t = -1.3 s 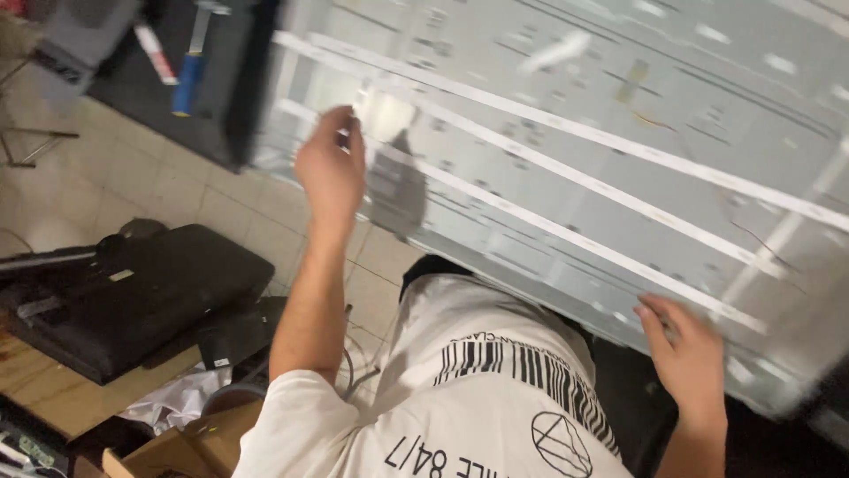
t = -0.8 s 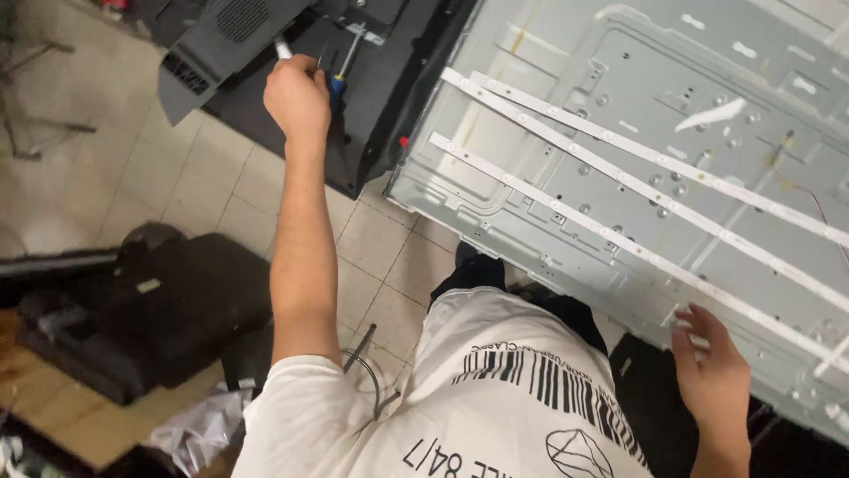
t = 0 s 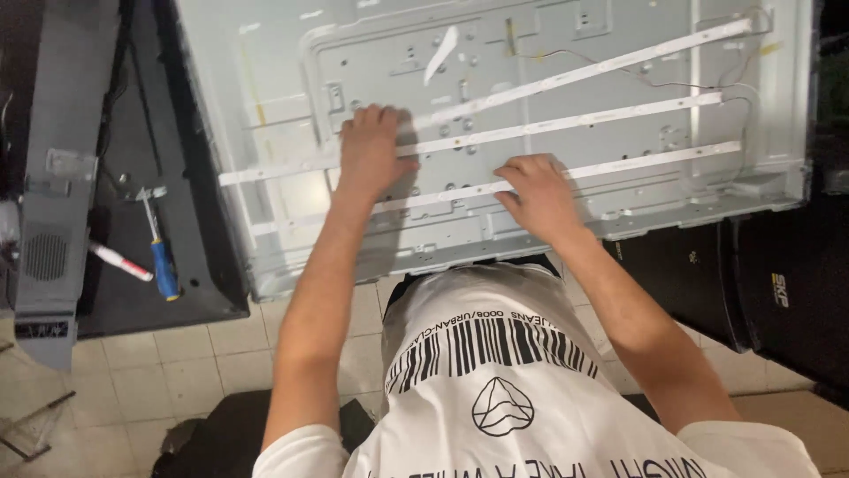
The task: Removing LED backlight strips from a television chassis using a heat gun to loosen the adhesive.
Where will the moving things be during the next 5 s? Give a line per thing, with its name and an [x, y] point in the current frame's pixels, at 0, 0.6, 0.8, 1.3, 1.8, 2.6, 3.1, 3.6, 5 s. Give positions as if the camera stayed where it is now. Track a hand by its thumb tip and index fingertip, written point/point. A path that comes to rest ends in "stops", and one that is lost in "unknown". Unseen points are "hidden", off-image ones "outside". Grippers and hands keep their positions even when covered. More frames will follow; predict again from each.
bunch of white LED backlight strips: [491, 138] [483, 180] [476, 182] [486, 167] [460, 181] [458, 220] [468, 220] [472, 236] [98, 410]
left hand: [414, 171]/[396, 123] [406, 189]/[408, 179] [401, 208]/[405, 193] [428, 188]/[426, 172] [421, 194]/[417, 182] [404, 236]/[401, 220] [433, 225]/[426, 213] [409, 296]/[389, 288] outside
right hand: [500, 192]/[497, 173] [523, 162]/[523, 142] [535, 157]/[530, 148] [568, 108]/[557, 99] [549, 120]/[549, 120] [557, 185]/[547, 173] [580, 189]/[570, 179] [526, 198]/[524, 183] outside

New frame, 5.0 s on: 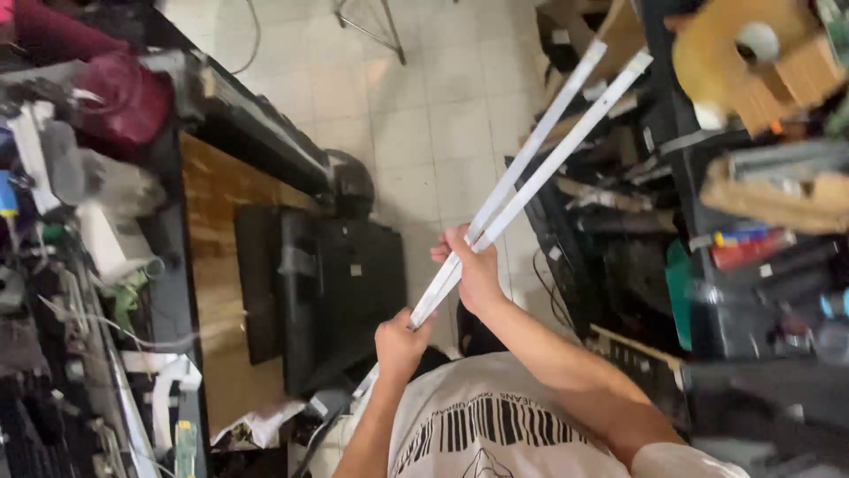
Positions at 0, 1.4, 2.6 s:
bunch of white LED backlight strips: [480, 236] outside outside
left hand: [428, 314]/[411, 328] outside outside
right hand: [450, 222]/[452, 232] outside outside

